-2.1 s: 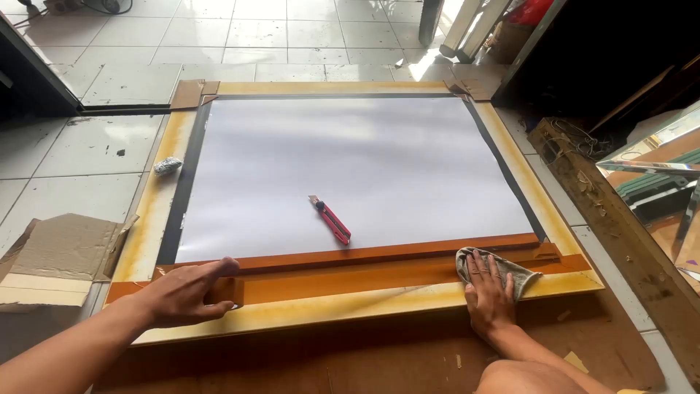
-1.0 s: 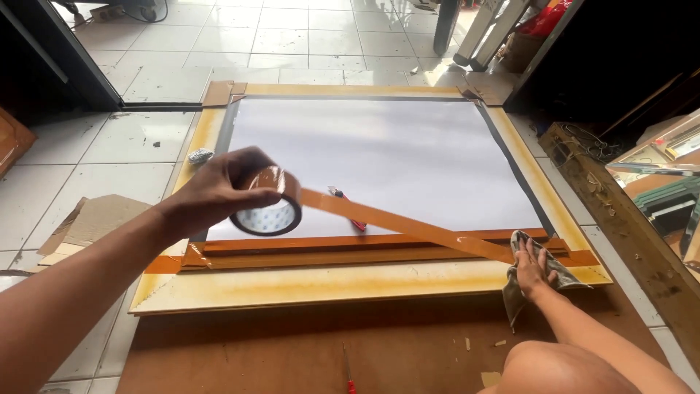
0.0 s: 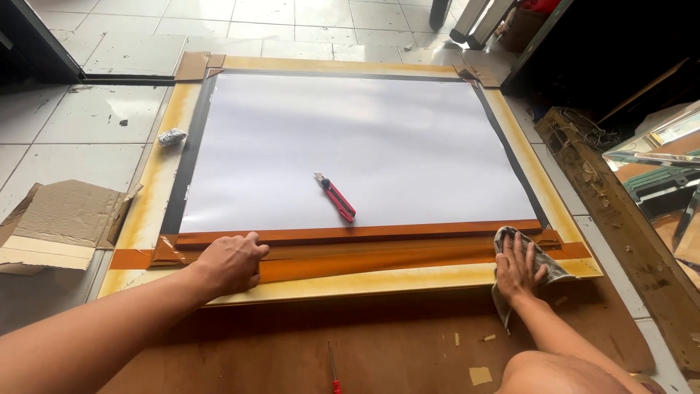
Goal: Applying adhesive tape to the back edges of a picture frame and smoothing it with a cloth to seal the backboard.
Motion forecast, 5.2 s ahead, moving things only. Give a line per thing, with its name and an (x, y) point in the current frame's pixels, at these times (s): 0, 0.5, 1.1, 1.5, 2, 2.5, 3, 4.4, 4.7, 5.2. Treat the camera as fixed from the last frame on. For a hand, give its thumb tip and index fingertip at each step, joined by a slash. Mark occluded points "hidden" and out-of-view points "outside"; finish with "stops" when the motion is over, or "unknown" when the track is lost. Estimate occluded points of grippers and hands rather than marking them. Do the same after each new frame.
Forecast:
brown packing tape roll: (252, 266) (253, 265) (244, 254) (205, 231) (237, 259) (251, 263) (265, 256) (249, 262) (183, 265) (52, 271)
grey cloth rag: (525, 266) (422, 261) (545, 269) (535, 265) (520, 266) (515, 264) (435, 260) (343, 256) (283, 257) (277, 258)
left hand: (254, 278)/(254, 262) (252, 270)/(251, 262) (252, 271)/(243, 247) (215, 240)/(211, 202) (243, 271)/(247, 251) (254, 270)/(257, 253) (258, 265)/(271, 242) (240, 266)/(262, 241) (239, 271)/(259, 241) (37, 280)/(63, 254)
right hand: (500, 254)/(506, 234) (387, 281)/(386, 250) (516, 244)/(538, 233) (510, 245)/(523, 232) (492, 249)/(503, 234) (485, 250)/(496, 235) (401, 276)/(405, 246) (343, 304)/(318, 261) (287, 316)/(252, 263) (278, 312)/(238, 266)

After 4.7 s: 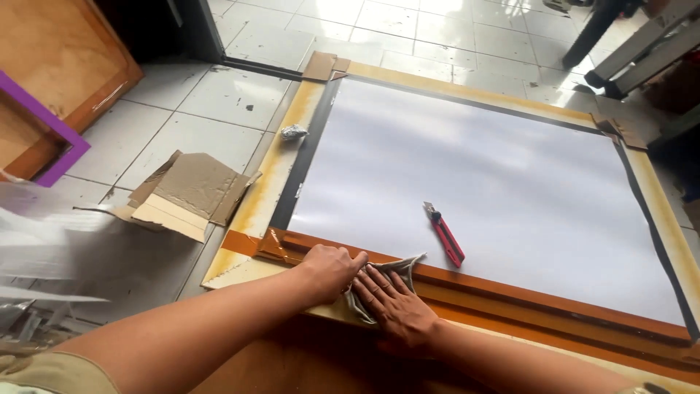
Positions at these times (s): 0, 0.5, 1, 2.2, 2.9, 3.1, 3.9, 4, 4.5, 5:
brown packing tape roll: (289, 265) (182, 239) (200, 240) (191, 229) (206, 229) (201, 229) (191, 223) (189, 224) (188, 231) (187, 231)
grey cloth rag: (384, 283) (376, 282) (342, 276) (293, 255) (296, 264) (296, 263) (301, 251) stops
left hand: (336, 285)/(360, 259) (169, 245)/(193, 226) (211, 251)/(213, 229) (211, 240)/(172, 220) (227, 239)/(187, 208) (222, 244)/(184, 209) (211, 232)/(185, 209) (209, 235)/(181, 211) (210, 241)/(179, 217) (209, 246)/(179, 219)
right hand: (374, 347)/(353, 281) (360, 336)/(342, 282) (321, 326)/(307, 274) (258, 304)/(260, 255) (252, 284)/(248, 254) (260, 277)/(248, 250) (267, 280)/(266, 237) (267, 280)/(265, 237) (266, 278)/(258, 244) (275, 267)/(263, 233)

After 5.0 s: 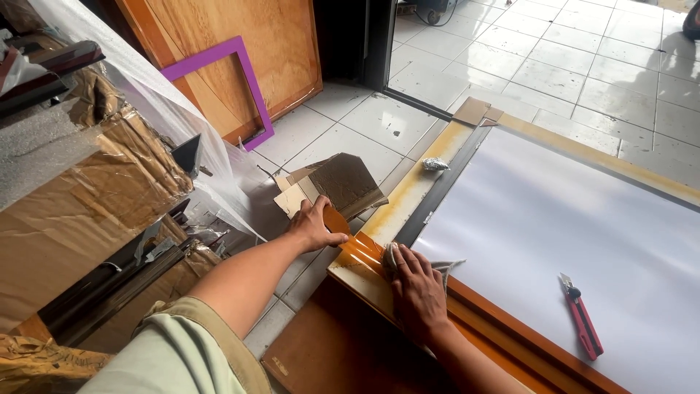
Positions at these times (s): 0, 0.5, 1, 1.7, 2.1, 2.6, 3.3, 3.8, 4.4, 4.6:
grey cloth rag: (423, 274) (422, 278) (419, 276) (390, 257) (419, 262) (419, 265) (420, 269) (416, 266) stops
right hand: (396, 279)/(394, 245) (383, 278)/(377, 257) (383, 283)/(376, 266) (350, 276)/(348, 246) (384, 286)/(389, 248) (386, 290)/(387, 252) (383, 287)/(379, 255) (380, 285)/(375, 255) (380, 285)/(372, 260) (378, 287)/(371, 260)

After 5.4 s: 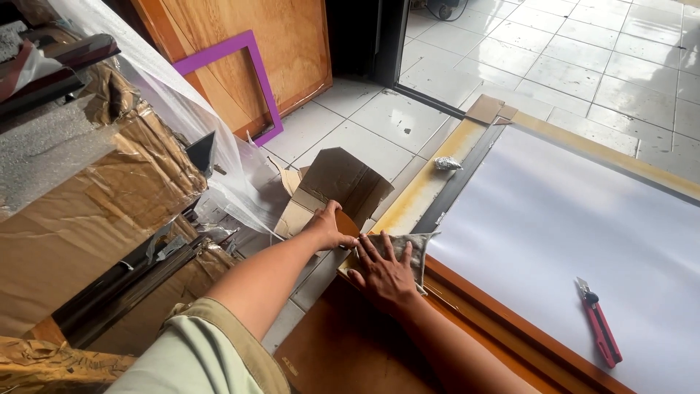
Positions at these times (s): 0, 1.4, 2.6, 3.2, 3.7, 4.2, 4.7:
grey cloth rag: (398, 256) (449, 289) (481, 312) (432, 279) (416, 268) outside outside
left hand: (358, 243)/(340, 210) (386, 268)/(394, 237) (360, 270)/(385, 256) (355, 248)/(354, 256) (355, 270)/(369, 253) (503, 391)/(540, 372) outside
right hand: (351, 272)/(355, 244) (401, 335)/(399, 287) (429, 349)/(436, 299) (388, 302)/(391, 264) (382, 314)/(380, 268) outside outside

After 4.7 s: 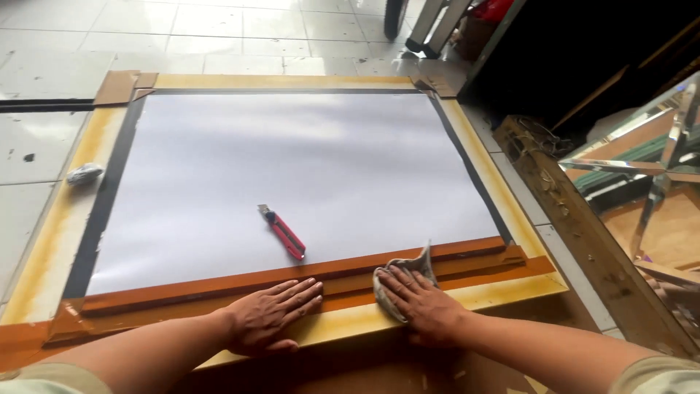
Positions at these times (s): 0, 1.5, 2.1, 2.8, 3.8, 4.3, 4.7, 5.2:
grey cloth rag: (405, 281) (398, 314) stops
red utility knife: (283, 232) (283, 232) (150, 282) (0, 359) outside (68, 313) (191, 274) (189, 315)
left hand: (301, 347)/(322, 299) (274, 347)/(291, 320) (166, 280)/(164, 288) outside outside (76, 347)/(65, 318) (160, 303)/(158, 293) (156, 308)/(164, 312)
right hand: (410, 338)/(378, 283) (331, 269)/(345, 270) (134, 333)/(152, 316) (133, 372)/(126, 334) (134, 374)/(126, 335) (45, 333)/(72, 346) (168, 288)/(170, 289) (162, 286)/(171, 325)

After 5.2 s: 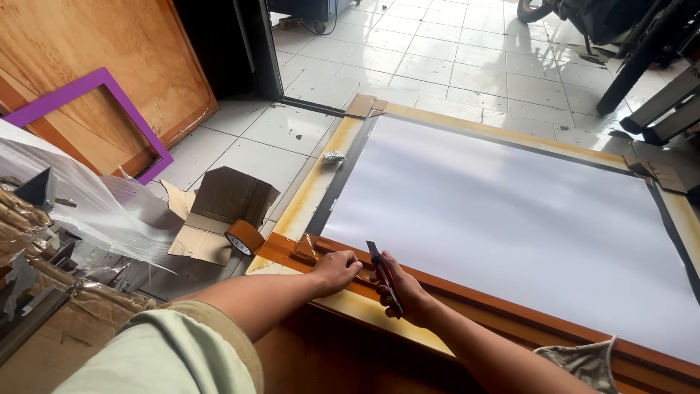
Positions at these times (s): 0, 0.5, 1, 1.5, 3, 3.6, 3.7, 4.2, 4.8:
brown packing tape roll: (244, 238) (244, 238) (244, 238) (244, 238) (250, 235) (229, 249) (226, 245) (404, 242) (529, 286)
grey cloth rag: (580, 364) (580, 364) (580, 364) (580, 364) (580, 364) (580, 364) (580, 364) (580, 364) (577, 278)
red utility knife: (384, 279) (313, 306) hidden hidden (391, 243) (398, 247) stops
left hand: (357, 263)/(357, 270) (281, 235)/(287, 235) (281, 318)/(265, 301) (252, 325)/(238, 305) (258, 245)/(266, 228) (214, 256)/(222, 255) (214, 256)/(215, 249) (395, 255)/(401, 246) (515, 295)/(512, 288)
right hand: (383, 248)/(371, 280) (312, 307)/(325, 318) (300, 327)/(304, 333) (276, 335)/(296, 332) (360, 264)/(353, 249) (276, 294)/(280, 258) (280, 293)/(283, 259) (496, 355)/(496, 318) (572, 252)/(567, 256)

